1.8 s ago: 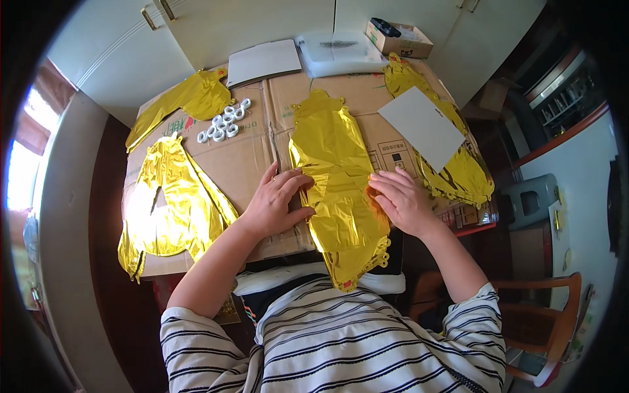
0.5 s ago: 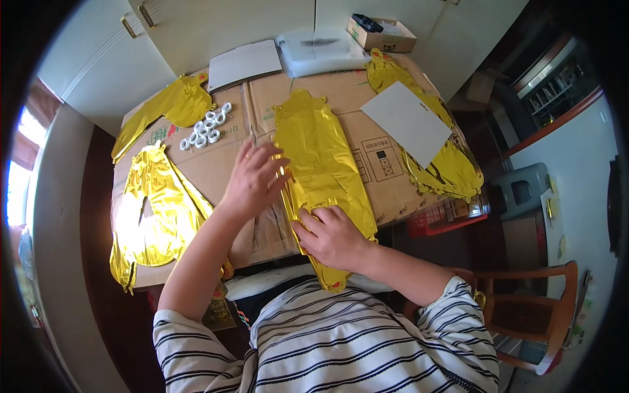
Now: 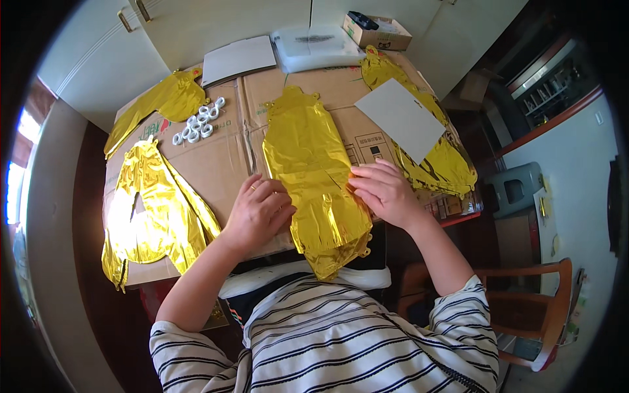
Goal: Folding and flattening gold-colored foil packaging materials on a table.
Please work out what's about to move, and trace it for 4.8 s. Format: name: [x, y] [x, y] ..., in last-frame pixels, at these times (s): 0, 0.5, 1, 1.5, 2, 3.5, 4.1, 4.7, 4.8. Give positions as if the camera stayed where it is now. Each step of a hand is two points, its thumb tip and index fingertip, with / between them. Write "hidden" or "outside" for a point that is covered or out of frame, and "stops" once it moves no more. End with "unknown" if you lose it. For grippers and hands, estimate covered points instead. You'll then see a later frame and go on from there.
gold foil balloon: [314, 179] [316, 187] [318, 187] [318, 184] [317, 181] [319, 178] [322, 181] [334, 127] [333, 120]
left hand: [291, 210]/[289, 201] [294, 228]/[291, 219] [302, 243]/[298, 229] [300, 244]/[299, 230] [299, 243]/[298, 230] [297, 243]/[299, 232] [296, 246]/[300, 239] [271, 123]/[274, 122] [270, 136]/[273, 135]
right hand: [358, 192]/[354, 181] [359, 212]/[354, 195] [366, 219]/[359, 202] [369, 223]/[363, 206] [368, 222]/[363, 206] [371, 221]/[365, 212] [373, 224]/[369, 217] [388, 115]/[387, 106] [395, 122]/[393, 112]

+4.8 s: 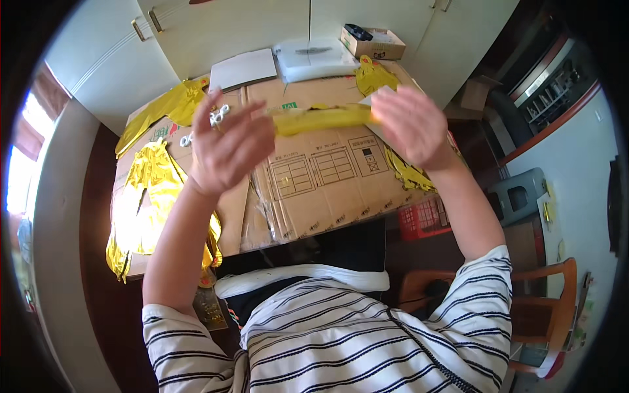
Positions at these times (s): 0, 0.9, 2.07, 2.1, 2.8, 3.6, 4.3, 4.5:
gold foil balloon: [320, 119] [321, 167] [311, 155] [312, 154] [315, 154] [312, 159] stops
gray-backed cardboard insert: [374, 98] [374, 98] [403, 103] [407, 105] [324, 191] [318, 196] stops
left hand: [266, 134]/[268, 132] [304, 237]/[308, 218] [291, 209]/[296, 197] [291, 209]/[295, 196] [295, 210]/[302, 193] [292, 214]/[291, 208] [292, 218]/[289, 214] [300, 210]/[296, 201]
right hand: [379, 120]/[375, 110] [370, 209]/[364, 204] [441, 147]/[439, 141] [457, 149]/[455, 144] [363, 218]/[360, 212] [361, 197]/[358, 188] stops

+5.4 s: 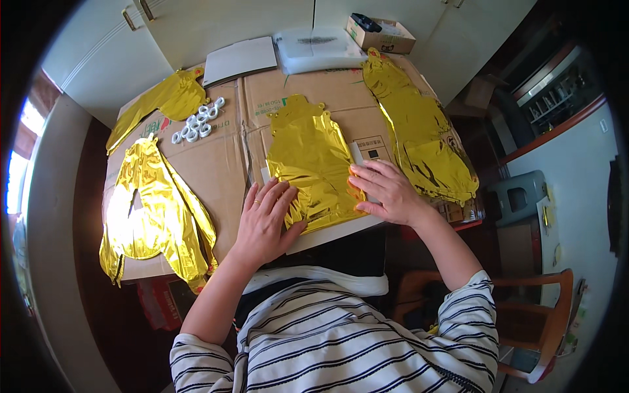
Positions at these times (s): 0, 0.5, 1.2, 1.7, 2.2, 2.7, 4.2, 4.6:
left hand: [300, 224]/[294, 187] [294, 225]/[290, 197] [294, 220]/[291, 194] [292, 241]/[299, 221] [299, 216]/[287, 182] [277, 187]/[266, 147] [296, 207]/[295, 181] [342, 206]/[357, 178]
right hand: [360, 206]/[352, 178] [360, 206]/[354, 178] [317, 258]/[307, 229] [317, 253]/[303, 231] [321, 251]/[302, 231] [321, 250]/[300, 232] stops

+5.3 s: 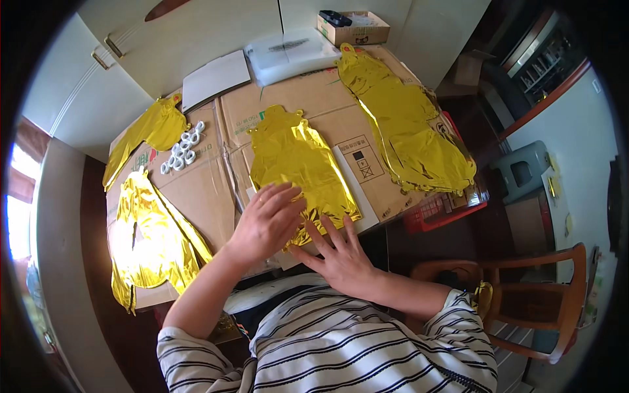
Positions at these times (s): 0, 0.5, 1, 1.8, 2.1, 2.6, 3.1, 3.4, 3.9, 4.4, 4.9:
gold foil balloon: [299, 169] [294, 179] [299, 179] [298, 176] [297, 177] [304, 182] [306, 176] [307, 182] [308, 187] stops
gray-backed cardboard insert: [312, 205] [312, 205] [313, 210] [313, 207] [313, 208] [318, 213] [319, 213] [319, 219] stops
left hand: [296, 220]/[301, 197] [290, 226]/[292, 204] [289, 233]/[279, 209] [288, 230]/[266, 193] [287, 231]/[265, 192] [292, 239]/[273, 198] [291, 230]/[271, 186] [293, 239]/[275, 198] [295, 242]/[275, 202] [286, 226]/[276, 200] [287, 226]/[276, 200]
right hand: [319, 264]/[292, 245] [345, 217]/[337, 204] [354, 205]/[342, 187] [353, 200]/[336, 163] [348, 194]/[337, 160] [351, 202]/[343, 169] [353, 200]/[348, 168] [355, 204]/[349, 173] [354, 199]/[345, 175] [353, 200]/[347, 173] [353, 199]/[348, 169]

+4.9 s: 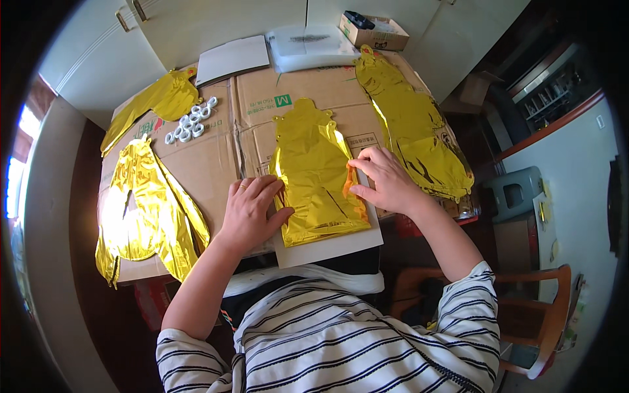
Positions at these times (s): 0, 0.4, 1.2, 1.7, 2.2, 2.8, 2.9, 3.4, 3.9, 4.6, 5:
gold foil balloon: [314, 177] [314, 176] [312, 176] [312, 175] [315, 178] [314, 188] [314, 195] [307, 219] [305, 231] [307, 248] [306, 255]
gray-backed cardboard insert: [321, 212] [322, 212] [320, 215] [319, 214] [322, 214] [320, 224] [320, 232] [316, 258] [314, 270] [314, 289] [312, 294]
left hand: [287, 211]/[280, 184] [287, 212]/[280, 180] [290, 217]/[281, 183] [299, 237]/[287, 183] [296, 235]/[286, 185] [294, 248]/[286, 194] [294, 258]/[286, 202] [267, 267]/[246, 234] [267, 245]/[254, 219] [269, 264]/[251, 231] [270, 271]/[254, 245]
right hand: [355, 192]/[354, 163] [355, 193]/[353, 162] [346, 225]/[343, 186] [348, 224]/[345, 185] [365, 224]/[386, 238] [360, 236]/[357, 239] [360, 246]/[356, 247] [361, 266]/[356, 266] [360, 279]/[353, 276] [353, 240]/[345, 237] [350, 246]/[349, 228]

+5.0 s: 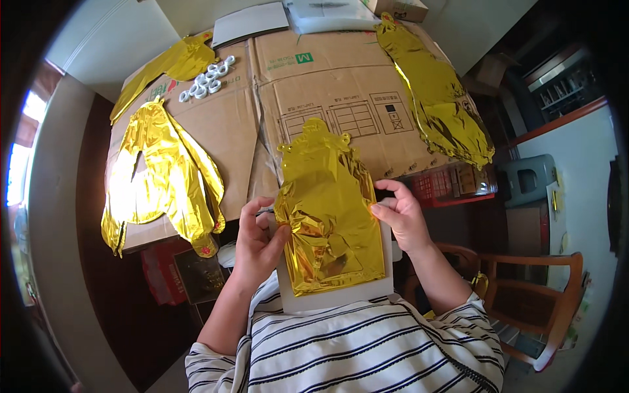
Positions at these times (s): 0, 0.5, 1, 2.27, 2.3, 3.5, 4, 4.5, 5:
gold foil balloon: [327, 211] [326, 213] [326, 223] [329, 242] [329, 242] [329, 251] [334, 288] [326, 250] [328, 176]
gray-backed cardboard insert: [332, 254] [332, 257] [330, 265] [332, 269] [332, 269] [332, 276] [335, 299] [329, 264] [332, 191]
left hand: [288, 228]/[272, 199] [285, 228]/[286, 209] [283, 230]/[284, 212] [281, 234]/[281, 226] [280, 233]/[280, 227] [274, 234]/[279, 233] [270, 267]/[276, 263] [275, 222]/[280, 223] [276, 150]/[277, 154]
right hand: [373, 205]/[373, 186] [371, 212]/[363, 200] [371, 222]/[362, 207] [370, 226]/[366, 215] [370, 227]/[366, 216] [375, 232]/[375, 221] [392, 262]/[395, 256] [367, 214]/[359, 206] [365, 146]/[359, 146]

